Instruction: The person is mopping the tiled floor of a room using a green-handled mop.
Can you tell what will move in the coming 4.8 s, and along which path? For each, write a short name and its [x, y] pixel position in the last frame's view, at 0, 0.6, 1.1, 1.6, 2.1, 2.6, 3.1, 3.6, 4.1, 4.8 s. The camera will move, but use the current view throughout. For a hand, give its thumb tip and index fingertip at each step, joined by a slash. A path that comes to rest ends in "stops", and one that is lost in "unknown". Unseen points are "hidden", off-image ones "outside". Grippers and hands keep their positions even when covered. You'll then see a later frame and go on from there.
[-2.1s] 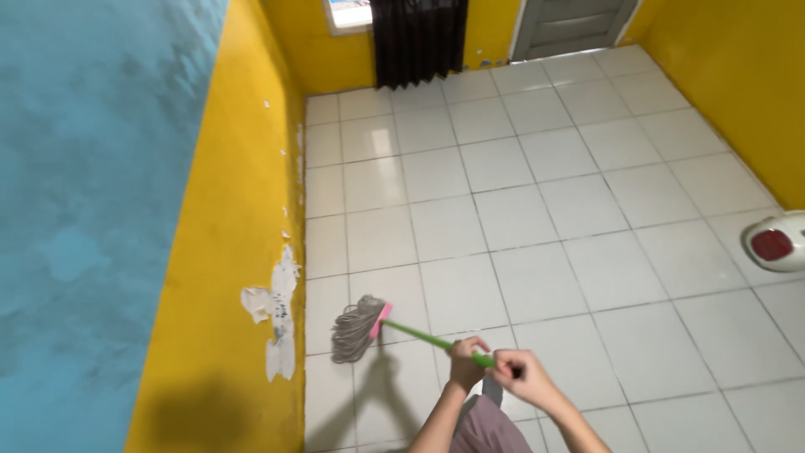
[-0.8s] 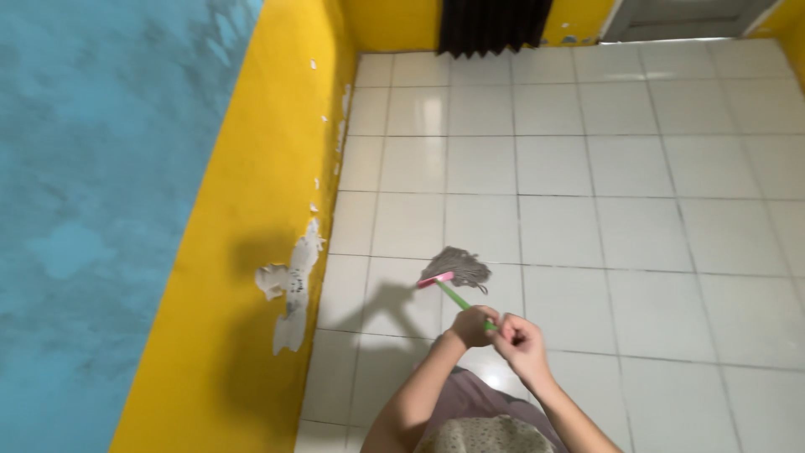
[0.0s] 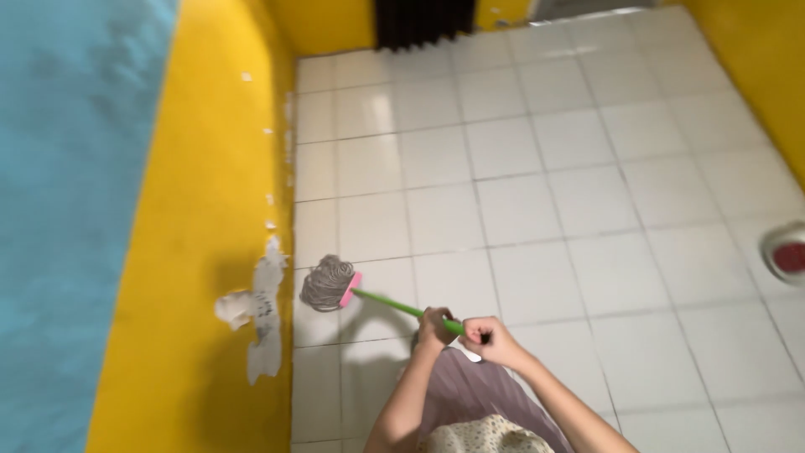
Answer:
green-handled string mop: [385, 301] [636, 325] [579, 334] [337, 437] outside outside outside outside outside outside
left hand: [457, 322]/[452, 324] [668, 396]/[668, 385] [621, 405]/[619, 396] [419, 438]/[412, 442] outside outside outside outside outside outside
right hand: [462, 342]/[485, 341] [666, 394]/[687, 419] [655, 411]/[673, 439] outside outside outside outside outside outside outside

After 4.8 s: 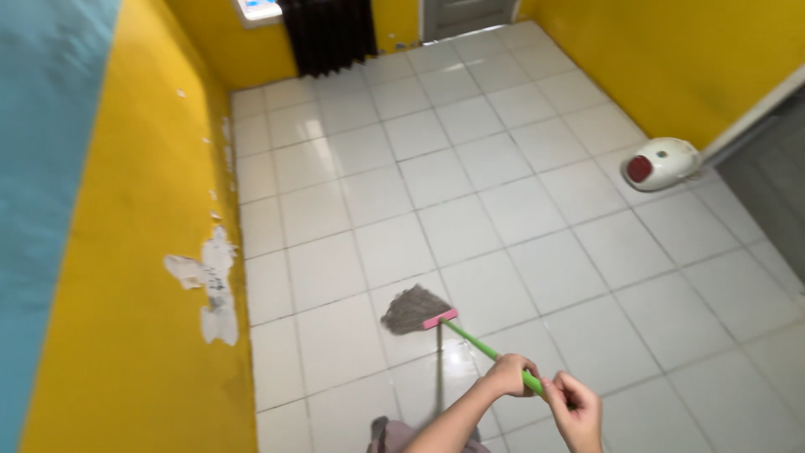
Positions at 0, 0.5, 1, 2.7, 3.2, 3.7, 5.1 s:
green-handled string mop: [470, 340] [549, 358] [391, 414] outside outside outside outside
left hand: [536, 393]/[533, 382] [596, 420]/[592, 409] [458, 438]/[451, 437] outside outside outside outside
right hand: [544, 382]/[559, 401] [618, 411]/[629, 437] [460, 448]/outside unknown

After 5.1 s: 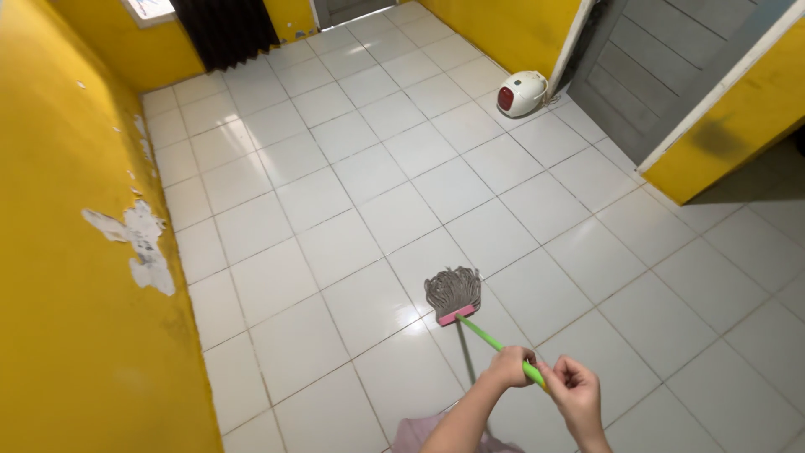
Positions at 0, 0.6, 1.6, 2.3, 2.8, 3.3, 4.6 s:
green-handled string mop: [482, 333] outside outside outside outside outside outside
left hand: [535, 377]/[531, 368] outside outside outside outside outside outside
right hand: [541, 365]/[560, 387] outside outside outside outside outside outside

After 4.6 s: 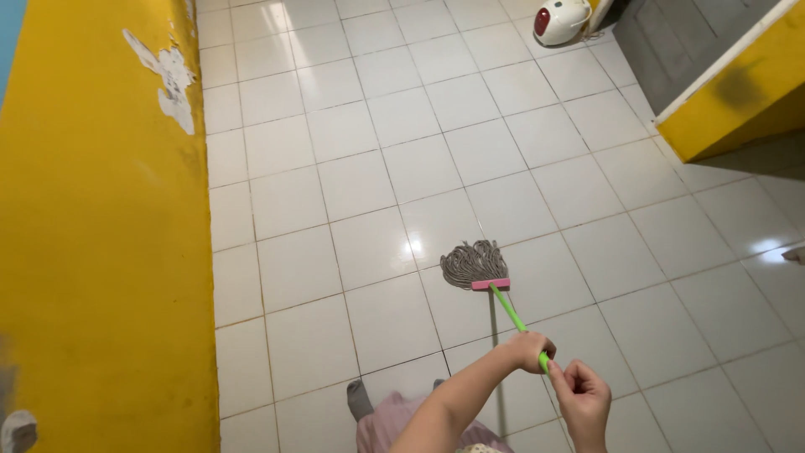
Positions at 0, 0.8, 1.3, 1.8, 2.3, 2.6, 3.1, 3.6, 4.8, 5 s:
green-handled string mop: [508, 310] [333, 275] [208, 287] [218, 263] [343, 177] [391, 146] [337, 127] [201, 117] [344, 18] [360, 18]
left hand: [549, 369]/[546, 362] [388, 300]/[384, 298] [270, 297]/[270, 299] [290, 273]/[288, 273] [400, 212]/[397, 209] [424, 202]/[427, 195] [379, 169]/[381, 167] [256, 142]/[255, 141] [384, 44]/[385, 42] [389, 56]/[392, 55]
right hand: [553, 365]/[570, 390] [369, 299]/[391, 308] [243, 308]/[262, 304] [255, 275]/[277, 268] [370, 188]/[386, 194] [400, 164]/[407, 175] [356, 125]/[363, 134] [227, 115]/[237, 114] [362, 4]/[368, 7] [363, 5]/[366, 10]

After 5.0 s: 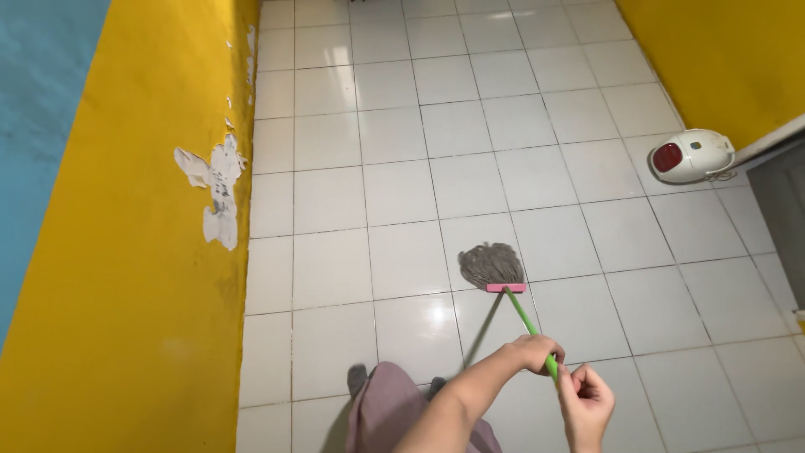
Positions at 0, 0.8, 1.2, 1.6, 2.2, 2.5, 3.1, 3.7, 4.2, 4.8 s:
green-handled string mop: [521, 312] [287, 246] [247, 228] [349, 166] [483, 146] [441, 124] [266, 117] [308, 85] [430, 63] [392, 42]
left hand: [556, 371]/[557, 361] [348, 276]/[346, 276] [312, 246]/[311, 246] [410, 195]/[406, 195] [499, 198]/[498, 195] [469, 174]/[468, 172] [315, 145]/[310, 144] [355, 103]/[354, 111] [453, 101]/[447, 101] [417, 82]/[414, 82]
right hand: [564, 367]/[574, 391] [340, 263]/[352, 273] [305, 238]/[320, 239] [407, 170]/[422, 176] [498, 159]/[504, 168] [475, 133]/[480, 141] [304, 125]/[313, 121] [353, 78]/[360, 76] [442, 60]/[446, 63] [407, 32]/[411, 35]

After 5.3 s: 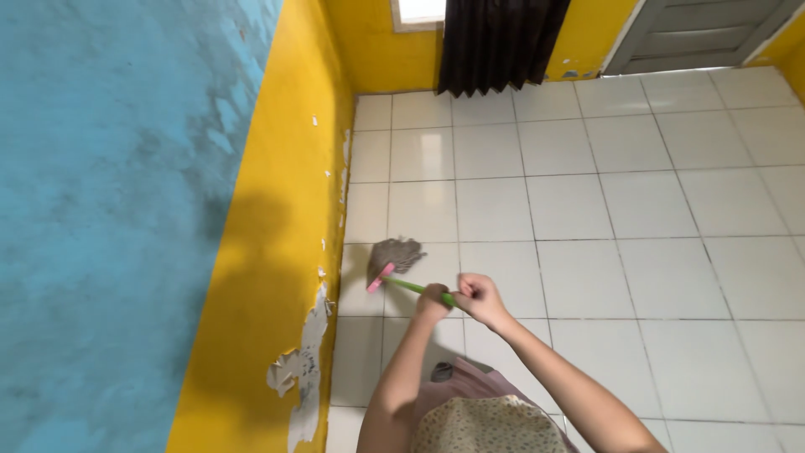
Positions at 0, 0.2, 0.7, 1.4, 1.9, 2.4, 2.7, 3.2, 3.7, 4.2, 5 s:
green-handled string mop: [406, 286] [381, 286] [448, 301] [714, 382] [643, 368] [440, 407] [383, 442] outside outside outside outside
left hand: [452, 302]/[450, 303] [427, 289]/[424, 293] [503, 316]/[496, 321] [746, 447]/[739, 445] [698, 424]/[687, 425] [499, 415]/[493, 419] [450, 438]/[446, 443] outside outside outside outside
right hand: [455, 294]/[474, 298] [424, 285]/[442, 285] [521, 333]/[535, 343] [761, 452]/[754, 452] [760, 444]/outside outside outside outside outside outside outside

